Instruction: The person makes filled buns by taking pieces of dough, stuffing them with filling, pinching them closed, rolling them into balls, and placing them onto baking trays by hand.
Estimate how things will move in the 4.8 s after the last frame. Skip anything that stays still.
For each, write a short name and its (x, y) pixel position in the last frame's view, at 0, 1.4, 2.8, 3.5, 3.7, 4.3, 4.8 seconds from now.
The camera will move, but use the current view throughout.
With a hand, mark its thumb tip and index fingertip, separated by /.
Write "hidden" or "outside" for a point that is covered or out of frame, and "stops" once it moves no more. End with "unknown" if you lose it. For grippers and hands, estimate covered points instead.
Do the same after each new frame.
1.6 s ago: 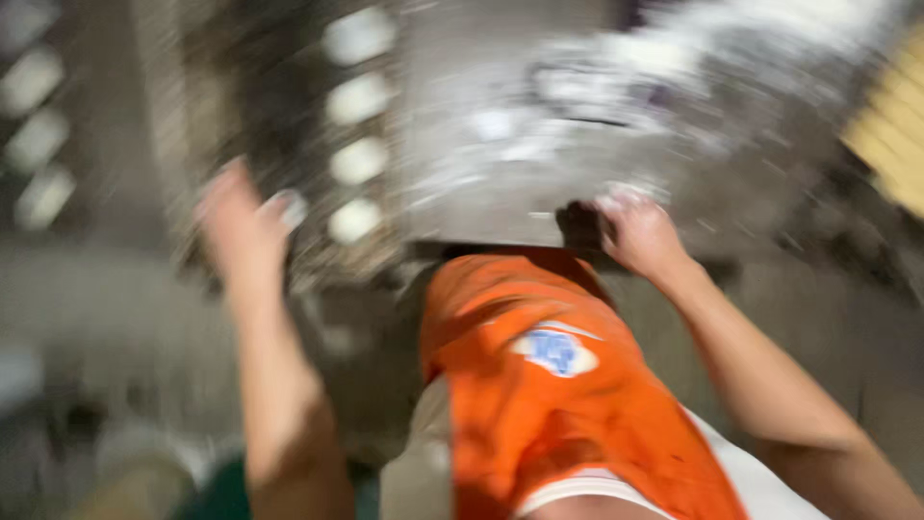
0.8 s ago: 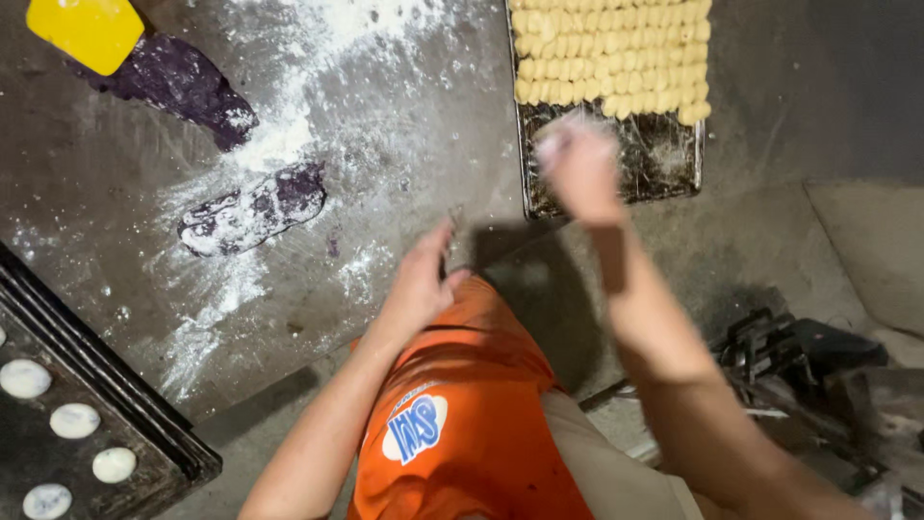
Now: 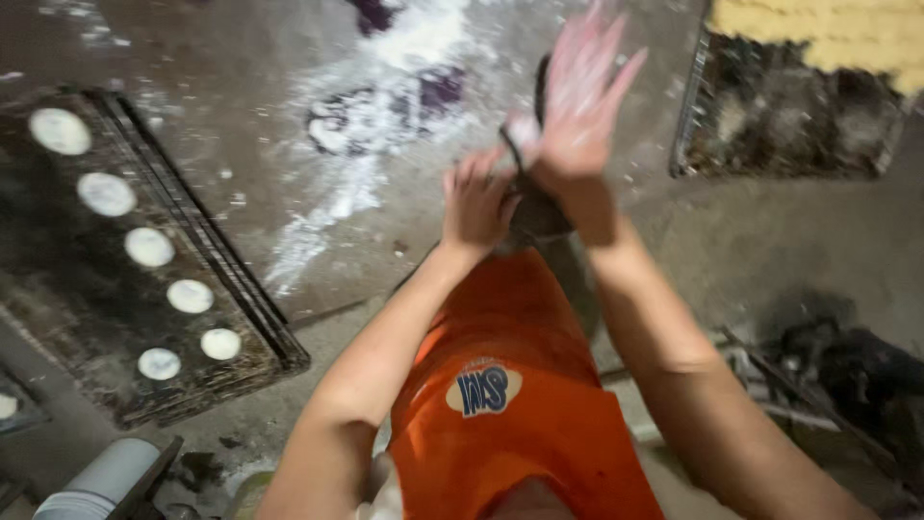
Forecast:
pale dough piece: hidden (526, 196) (419, 266) (402, 250) (414, 243) (408, 235) (437, 206)
lump of purple filling: hidden hidden (463, 88) (404, 274) (420, 244) (412, 233) (445, 209)
left hand: (517, 201)/(512, 170) (512, 196)/(502, 190) (440, 266)/(429, 257) (436, 259)/(426, 221) (446, 244)/(439, 228) (431, 236)/(394, 210) (462, 192)/(445, 178)
right hand: (516, 114)/(563, 47) (527, 196)/(525, 172) (475, 96)/(466, 74) (417, 268)/(392, 251) (419, 259)/(393, 212) (422, 108)/(417, 90) (467, 230)/(421, 187)

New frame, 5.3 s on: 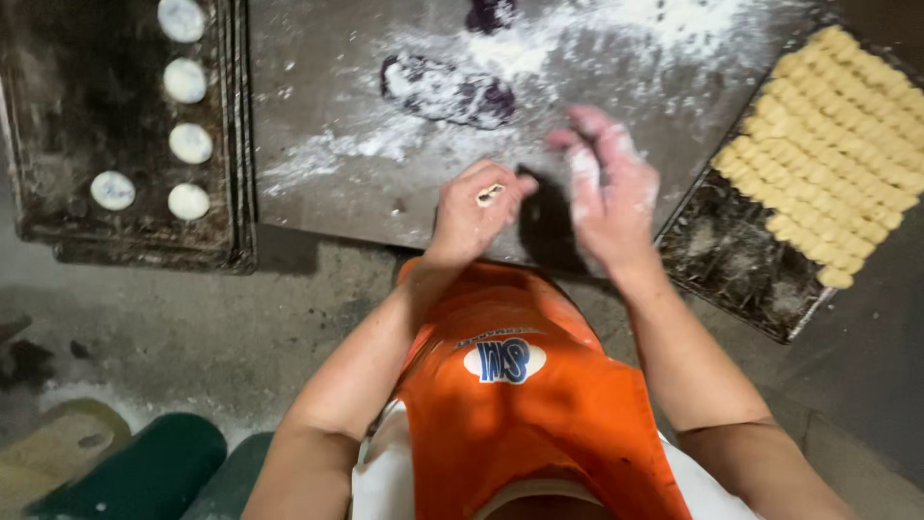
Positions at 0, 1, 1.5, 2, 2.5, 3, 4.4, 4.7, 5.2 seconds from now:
pale dough piece: (489, 194) (446, 208) (406, 189) (17, 250) hidden hidden (64, 240) stops
left hand: (521, 189)/(511, 188) (402, 230)/(411, 218) (424, 264)/(431, 252) (166, 305)/(169, 287) (182, 192)/(146, 163) (601, 273)/(619, 243) (520, 264)/(522, 254) (520, 277)/(521, 262) (550, 249)/(550, 233)
right hand: (565, 172)/(553, 140) (456, 155)/(448, 133) (405, 190)/(411, 172) (73, 236)/(48, 237) (488, 265)/(478, 247) (725, 272)/(733, 261) (564, 185)/(598, 146) (549, 188)/(577, 145) (601, 193)/(585, 176)

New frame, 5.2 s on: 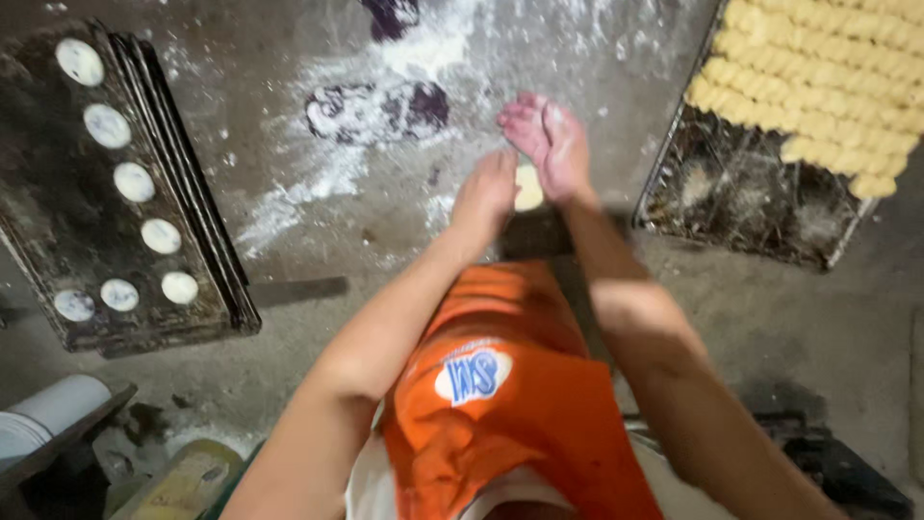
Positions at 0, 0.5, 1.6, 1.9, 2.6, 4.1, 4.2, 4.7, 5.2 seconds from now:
pale dough piece: (527, 188) (557, 179) (432, 230) (411, 213) (389, 221) (406, 194) (416, 193) (385, 204) (351, 217)
lump of purple filling: hidden hidden hidden (484, 99) (383, 227) hidden hidden hidden hidden
left hand: (513, 189)/(509, 172) (534, 165)/(534, 158) (447, 239)/(442, 230) (422, 226)/(419, 210) (419, 236)/(413, 203) (399, 211)/(390, 186) (407, 199)/(403, 187) (352, 245)/(350, 222) (352, 275)/(348, 258)
right hand: (549, 112)/(530, 97) (567, 194)/(549, 158) (445, 104)/(431, 75) (484, 109)/(481, 80) (401, 246)/(378, 220) (419, 202)/(420, 188) (419, 200)/(421, 188) (381, 172)/(359, 153) (336, 222)/(334, 203)

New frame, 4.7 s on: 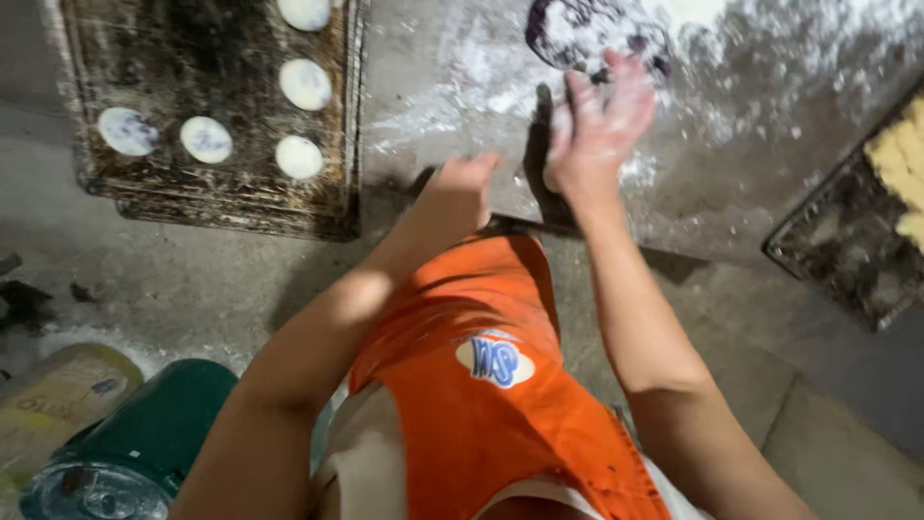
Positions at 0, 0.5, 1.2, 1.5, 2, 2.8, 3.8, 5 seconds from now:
pale dough piece: (529, 157) (504, 157) (106, 24) stops
pale dough piece: hidden hidden hidden hidden hidden (675, 220) hidden (640, 231)
left hand: (484, 187)/(501, 161) (466, 219)/(465, 200) (140, 27)/outside outside (680, 269)/(694, 242) (660, 239)/(677, 218) (604, 234)/(617, 208) (641, 256)/(675, 220)
right hand: (561, 122)/(562, 92) (496, 156)/(501, 133) (413, 232)/(385, 209) (606, 240)/(610, 216) (864, 259)/(887, 254) (740, 165)/(831, 134) (617, 169)/(659, 130) outside

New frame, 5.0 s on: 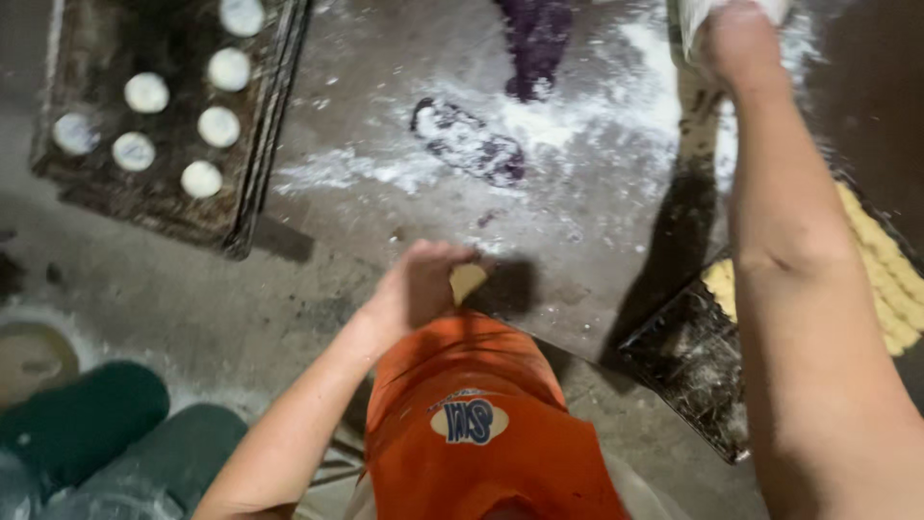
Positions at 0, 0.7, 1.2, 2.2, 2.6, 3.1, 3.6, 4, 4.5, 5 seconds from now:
pale dough piece: (466, 282) (339, 194) (326, 183) (353, 258) (395, 217) (432, 181) (445, 186) (457, 191) (375, 162) (372, 174)
lump of purple filling: hidden hidden (513, 174) (363, 252) (399, 213) (432, 179) (447, 185) (459, 191) hidden hidden
left hand: (469, 303)/(493, 276) (332, 203)/(337, 163) (318, 193)/(327, 150) (399, 279)/(406, 246) (451, 217)/(447, 201) (459, 204)/(442, 168) (488, 180)/(488, 159) (481, 197)/(470, 187) (363, 172)/(366, 148) (336, 186)/(347, 163)
right hand: (714, 26)/(712, 24) (488, 153)/(500, 135) (514, 184)/(517, 173) (374, 277)/(364, 245) (419, 237)/(431, 196) (519, 111)/(525, 97) (492, 201)/(477, 143) (490, 192)/(482, 159) (393, 179)/(407, 162) (397, 150)/(383, 137)

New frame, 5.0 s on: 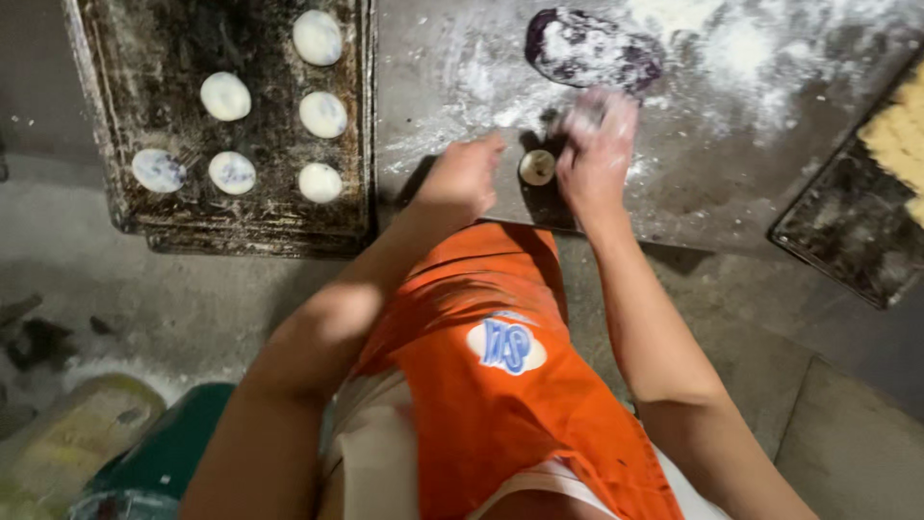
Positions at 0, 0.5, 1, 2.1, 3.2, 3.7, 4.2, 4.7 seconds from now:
pale dough piece: (537, 168) (529, 152) outside stops
pale dough piece: hidden hidden hidden hidden hidden hidden (740, 206) (785, 254)
left hand: (489, 185)/(500, 156) (472, 199)/(481, 183) (286, 153)/(287, 133) (826, 273)/(864, 244) (659, 224)/(676, 202) (682, 238)/(693, 220) (730, 205)/(739, 184) (817, 253)/(802, 242)
right hand: (564, 135)/(556, 123) (521, 148)/(538, 124) (252, 42)/(210, 11) outside (710, 174)/(769, 130) (733, 156)/(784, 120) (806, 167)/(800, 144) (807, 218)/(812, 185)

